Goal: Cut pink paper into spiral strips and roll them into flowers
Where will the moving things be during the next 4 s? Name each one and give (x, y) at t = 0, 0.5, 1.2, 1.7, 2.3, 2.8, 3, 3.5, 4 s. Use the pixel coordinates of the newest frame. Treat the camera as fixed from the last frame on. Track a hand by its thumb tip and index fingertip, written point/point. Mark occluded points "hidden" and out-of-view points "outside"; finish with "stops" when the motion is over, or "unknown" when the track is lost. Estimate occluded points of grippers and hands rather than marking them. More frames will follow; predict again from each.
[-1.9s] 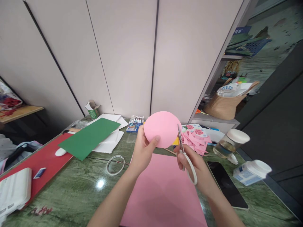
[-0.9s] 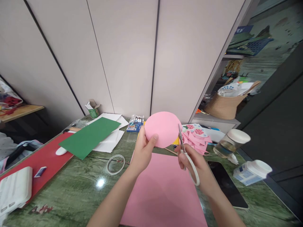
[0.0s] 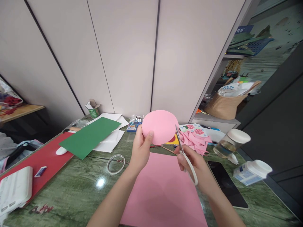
left hand: (152, 130)/(152, 125) (154, 131)/(154, 125) (153, 131)/(153, 125) (152, 131)/(153, 125) (149, 129)/(150, 125) (157, 135)/(153, 125) (156, 134)/(152, 125) (153, 132)/(149, 125) (152, 131)/(149, 125)

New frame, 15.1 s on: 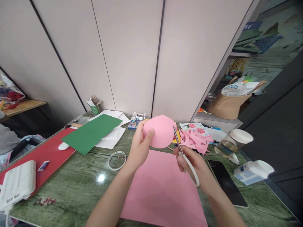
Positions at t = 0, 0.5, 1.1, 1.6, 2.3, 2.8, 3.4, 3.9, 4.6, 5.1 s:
white-handled scissors: (183, 155) (184, 155) (184, 155) (182, 155) (187, 154) (187, 154) (186, 153) (188, 154) (207, 159) (205, 158)
right hand: (176, 155)/(175, 158) (177, 155)/(176, 157) (178, 155)/(176, 158) (176, 156)/(175, 158) (180, 153)/(180, 157) (180, 154)/(180, 158) (179, 154)/(179, 158) (180, 154)/(181, 157) (211, 162)/(203, 153) (207, 158)/(207, 157)

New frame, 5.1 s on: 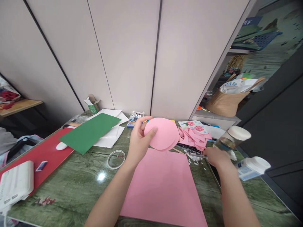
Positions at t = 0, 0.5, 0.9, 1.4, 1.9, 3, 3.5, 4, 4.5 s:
round pink paper cutouts: (162, 134) (162, 134) (162, 134) (165, 138) (166, 138) (165, 137) (164, 137) (163, 134) (162, 132)
white-handled scissors: (204, 156) (200, 152) (194, 149) (193, 153) (193, 153) (192, 153) (192, 152) (205, 158) (203, 159)
left hand: (156, 127)/(151, 119) (156, 128)/(152, 119) (156, 128)/(158, 125) (158, 131)/(162, 129) (159, 132)/(164, 130) (159, 132)/(164, 130) (161, 137)/(164, 128) (160, 135)/(161, 124) (159, 135)/(160, 120)
right hand: (206, 155)/(205, 154) (200, 151)/(196, 148) (187, 151)/(180, 144) (187, 156)/(177, 151) (187, 156)/(180, 155) (186, 156)/(175, 149) (186, 156)/(177, 148) (205, 161)/(200, 154) (208, 164)/(202, 156)

